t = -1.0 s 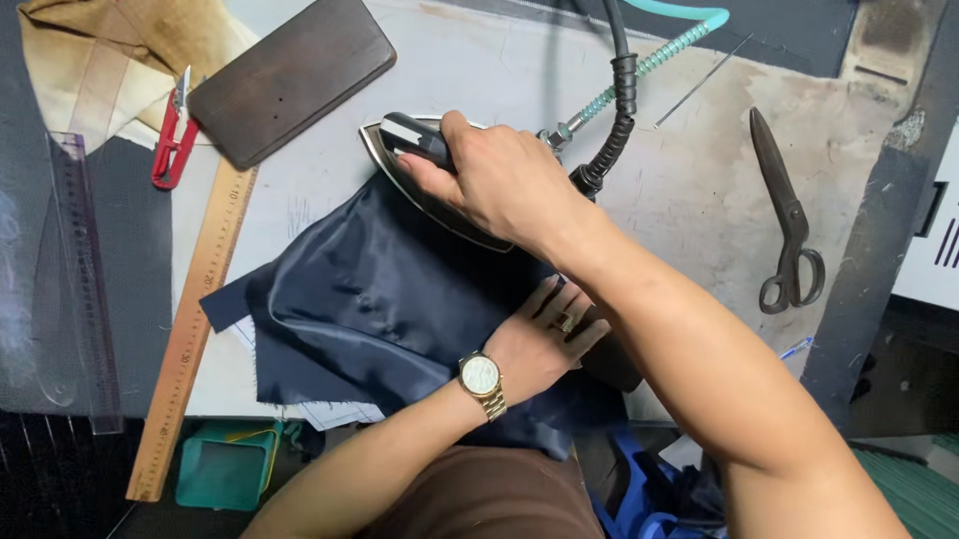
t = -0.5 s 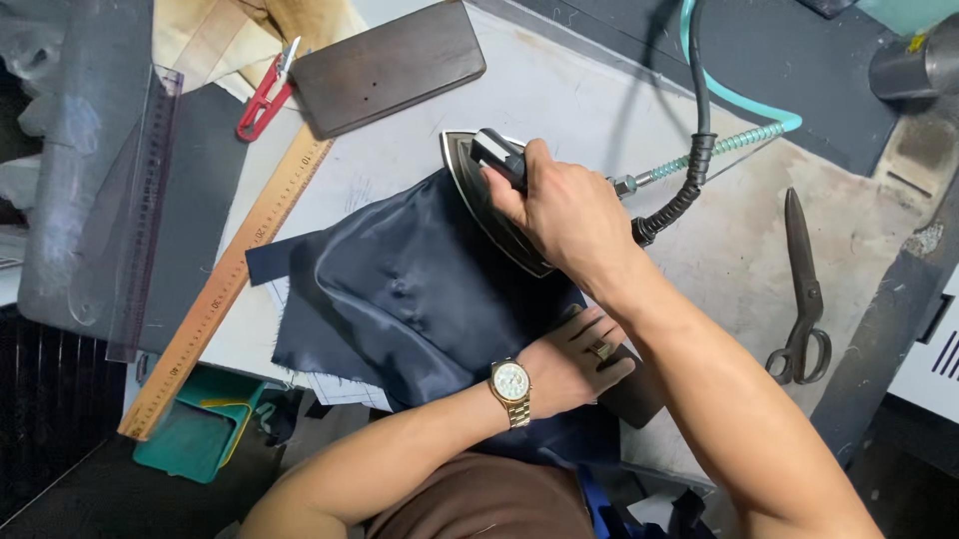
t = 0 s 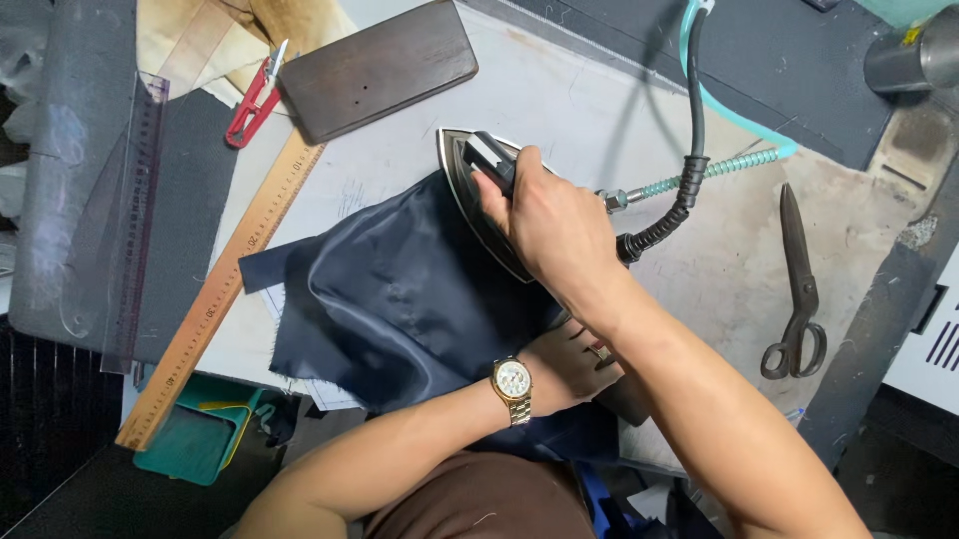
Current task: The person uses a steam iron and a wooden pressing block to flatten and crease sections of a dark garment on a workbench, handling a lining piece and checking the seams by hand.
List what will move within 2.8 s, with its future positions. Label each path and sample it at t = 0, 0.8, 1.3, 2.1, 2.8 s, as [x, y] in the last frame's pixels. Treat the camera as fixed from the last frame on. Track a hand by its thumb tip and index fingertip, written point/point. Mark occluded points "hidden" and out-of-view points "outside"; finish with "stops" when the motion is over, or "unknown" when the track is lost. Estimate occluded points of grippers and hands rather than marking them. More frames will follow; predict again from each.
steam iron with black handle: [517, 202] [522, 208] [579, 253] [713, 353] [721, 352]
dark wooden pressing block: [619, 386] [617, 377] [451, 159] [529, 228] [523, 213]
left hand: [593, 393]/[618, 366] [600, 366]/[617, 360] [429, 210]/[440, 154] [494, 238]/[540, 219] [579, 426]/[603, 407]
right hand: [476, 180]/[526, 194] [481, 194]/[543, 194] [526, 278]/[586, 264] [715, 396]/[761, 385] [603, 433]/[611, 421]

